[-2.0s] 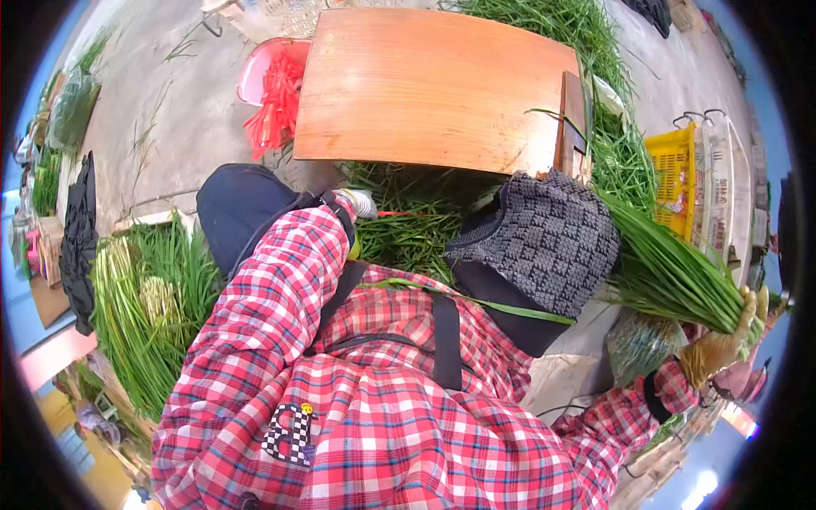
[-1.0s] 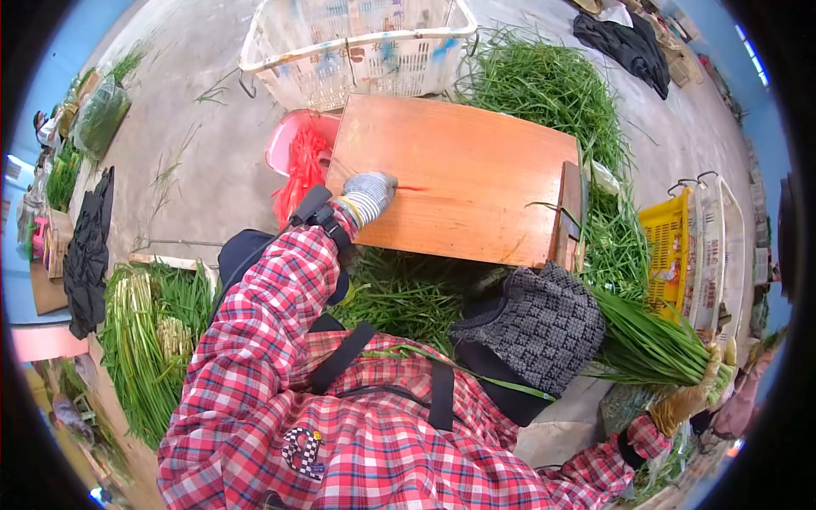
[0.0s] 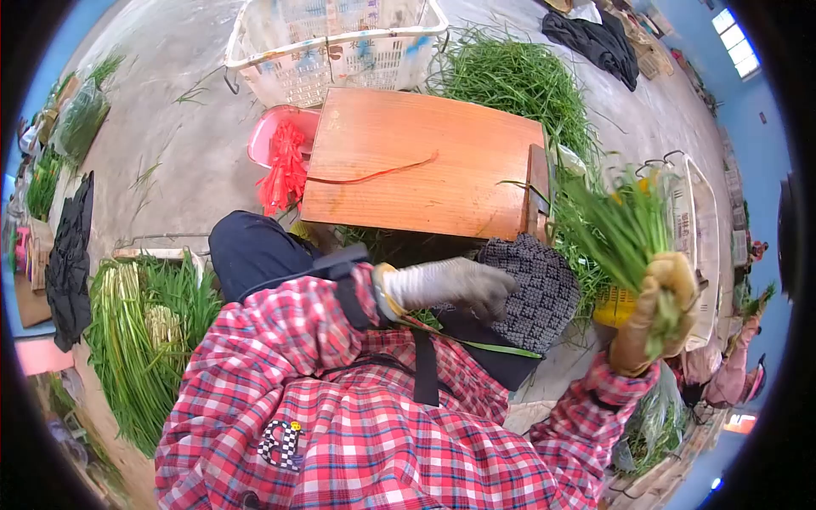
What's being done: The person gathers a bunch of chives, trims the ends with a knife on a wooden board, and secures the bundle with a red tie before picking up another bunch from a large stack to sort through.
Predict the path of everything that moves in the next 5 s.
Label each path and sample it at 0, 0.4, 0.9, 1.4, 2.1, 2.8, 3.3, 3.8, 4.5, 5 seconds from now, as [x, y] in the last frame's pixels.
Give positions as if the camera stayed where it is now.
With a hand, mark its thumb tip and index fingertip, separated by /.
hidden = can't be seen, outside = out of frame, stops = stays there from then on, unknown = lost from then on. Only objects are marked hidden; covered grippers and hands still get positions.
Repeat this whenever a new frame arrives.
bunch of green chives: [631, 242] [626, 274] [638, 258] [555, 255] [505, 174] [423, 163] [410, 165] [312, 76] [363, 143] [380, 155]
red plastic tie: [375, 175] [375, 175] [375, 175] [375, 175] [375, 175] [375, 175] [375, 175] [375, 175] [375, 180] [409, 187]
left hand: [491, 297]/[508, 283] [457, 266]/[463, 241] [478, 256]/[489, 255] [519, 243]/[541, 275] [461, 226]/[494, 232] [380, 218]/[425, 210] [370, 212]/[419, 200] [301, 103]/[341, 83] [368, 177]/[359, 160] [369, 171]/[347, 146]
right hand: [658, 274]/[670, 259] [697, 306]/[718, 292] [710, 297]/[722, 288] [436, 340]/[425, 319] [385, 320]/[363, 308] [443, 200]/[443, 208] [491, 207]/[483, 210] [443, 191]/[429, 169] [381, 219]/[387, 182] [400, 204]/[399, 184]

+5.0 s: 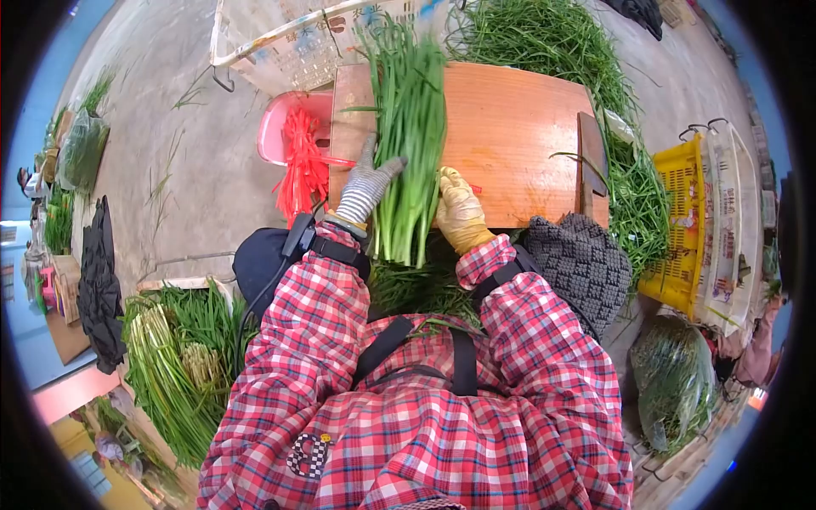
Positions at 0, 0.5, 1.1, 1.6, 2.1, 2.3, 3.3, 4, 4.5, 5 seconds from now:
left hand: [399, 163]/[369, 134] [384, 163]/[356, 144] [373, 173]/[349, 145] [373, 177]/[352, 148] [371, 175]/[354, 148] [370, 174]/[352, 149] [363, 180]/[358, 154] [376, 191]/[378, 159] [369, 182]/[366, 160] [373, 178]/[370, 163]
right hand: [439, 195]/[437, 173] [460, 196]/[461, 191] [447, 198]/[466, 172] [425, 216]/[424, 201] [462, 151]/[458, 141] [432, 164]/[434, 154] [678, 235]/[681, 224] [423, 201]/[428, 176] [383, 232]/[383, 217] [383, 224]/[393, 217]

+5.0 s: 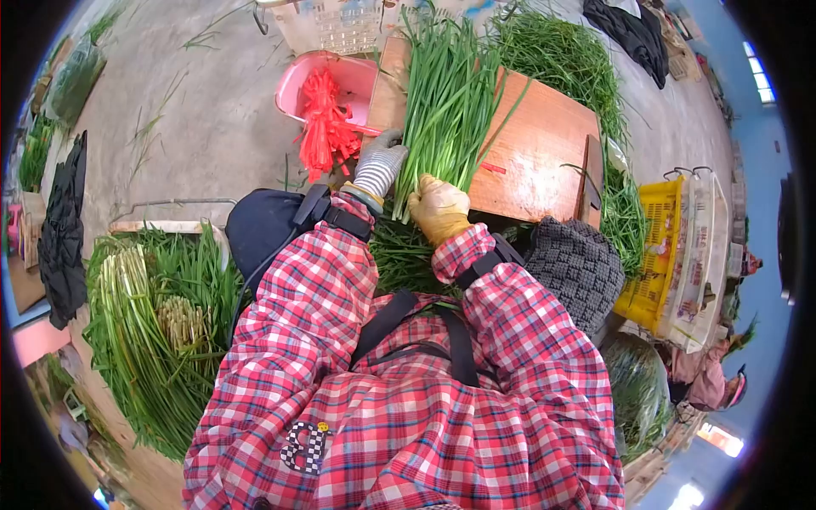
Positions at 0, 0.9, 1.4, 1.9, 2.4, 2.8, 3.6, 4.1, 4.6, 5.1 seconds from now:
left hand: [404, 149]/[400, 135] [394, 210]/[379, 199] [399, 193]/[394, 177] [403, 149]/[402, 136] [451, 192]/[466, 173] [447, 197]/[459, 173] [408, 169]/[404, 145] [380, 154]/[383, 139] [384, 156]/[384, 140] [404, 163]/[402, 144]
right hand: [412, 194]/[422, 190] [421, 214]/[430, 211] [427, 223]/[433, 222] [488, 180]/[488, 179] [466, 147]/[466, 139] [518, 123]/[517, 122] [457, 184]/[459, 176] [502, 165]/[510, 165] [502, 165]/[505, 166] [461, 188]/[465, 171]

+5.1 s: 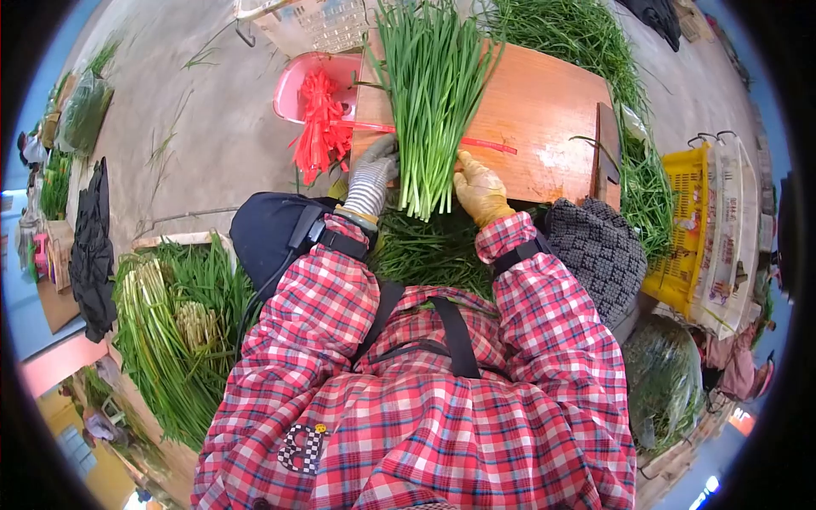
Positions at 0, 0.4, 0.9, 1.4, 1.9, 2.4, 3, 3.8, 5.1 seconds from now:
bunch of green chives: [431, 108] [433, 96] [414, 102] [427, 97] stops
bunch of green chives: hidden hidden hidden hidden hidden hidden [219, 357] [211, 360] [191, 400]
left hand: [393, 154]/[392, 135] [376, 154]/[376, 143] [181, 350]/[166, 334] [166, 350]/[135, 347] [206, 379]/[170, 365] [154, 397]/[138, 388] [143, 368]/[130, 362] [185, 296]/[170, 269] [161, 300]/[146, 286]
right hand: [458, 173]/[462, 155] [468, 166]/[462, 169] [330, 222]/[342, 224] [164, 309]/[170, 294] [162, 293]/[166, 282] [193, 304]/[187, 303] [187, 299]/[183, 293] [184, 305]/[182, 302] [178, 380]/[149, 324]

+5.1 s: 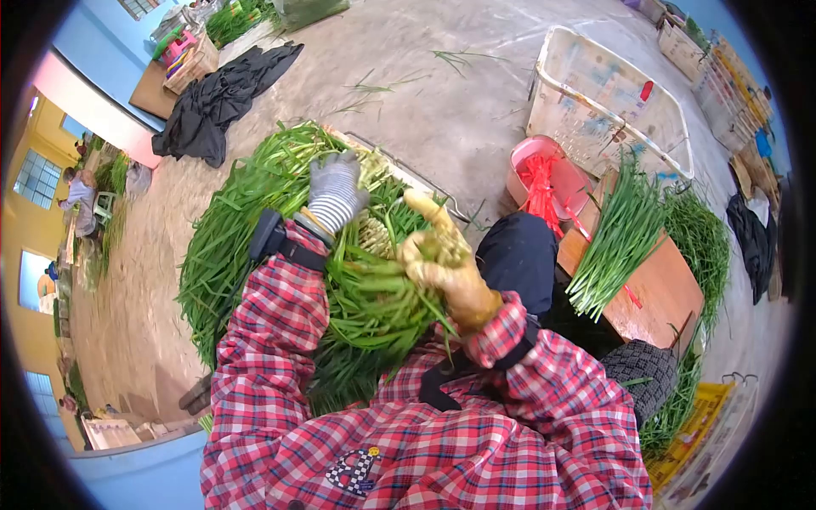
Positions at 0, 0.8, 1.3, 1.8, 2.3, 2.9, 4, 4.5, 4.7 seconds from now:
bunch of green chives: [380, 300] [400, 349] [636, 472] [659, 429] [660, 414] [675, 401] [710, 303] [674, 296] [674, 296]
cleaver knife: [685, 334] [685, 334] [685, 334] [685, 334] [685, 334] [685, 334] [695, 379] [706, 365] [695, 362]
left hand: [360, 192]/[354, 167] [365, 243]/[379, 233] [661, 391]/[695, 322] [659, 440]/[662, 424] [647, 437]/[686, 377] [641, 444]/[670, 412] [705, 310]/[719, 306] [677, 307]/[686, 312] [677, 306]/[685, 312]
right hand: [410, 272]/[415, 202] [511, 311]/[505, 217] unknown

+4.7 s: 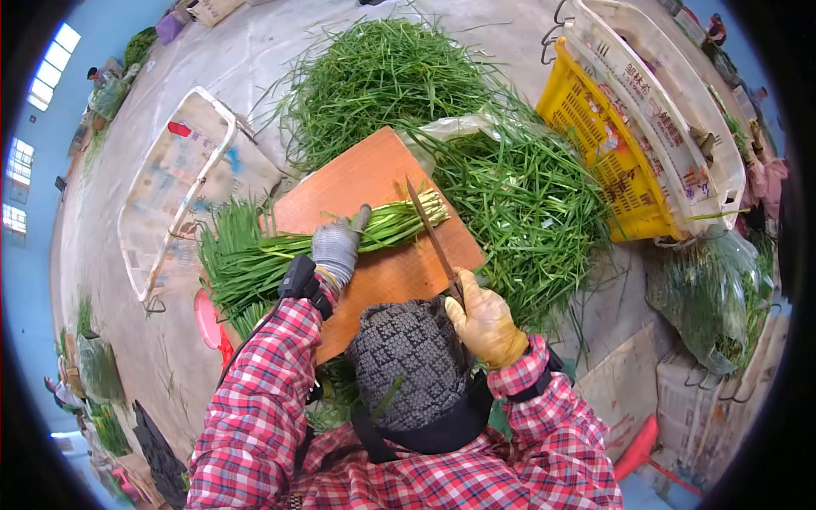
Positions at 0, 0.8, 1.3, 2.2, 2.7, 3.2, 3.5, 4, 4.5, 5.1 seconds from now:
bunch of green chives: [325, 245] [317, 239] [309, 227] [281, 203] [300, 398] [377, 468] outside hidden [334, 446] [306, 417]
cleaver knife: [430, 232] [395, 181] [484, 183] [434, 176] [407, 200] [407, 200] [407, 200] [407, 200] hidden hidden
left hand: [346, 233]/[364, 208] [344, 230]/[358, 207] [329, 222]/[343, 190] [284, 219]/[281, 180] [349, 401]/[335, 327] [400, 441]/[350, 407] outside outside [308, 430]/[355, 413] [324, 454]/[284, 396]
right hand: [449, 300]/[462, 269] [400, 234]/[416, 224] [480, 228]/[489, 222] [438, 235]/[444, 193] [451, 405]/[493, 222] outside/[395, 451] unknown

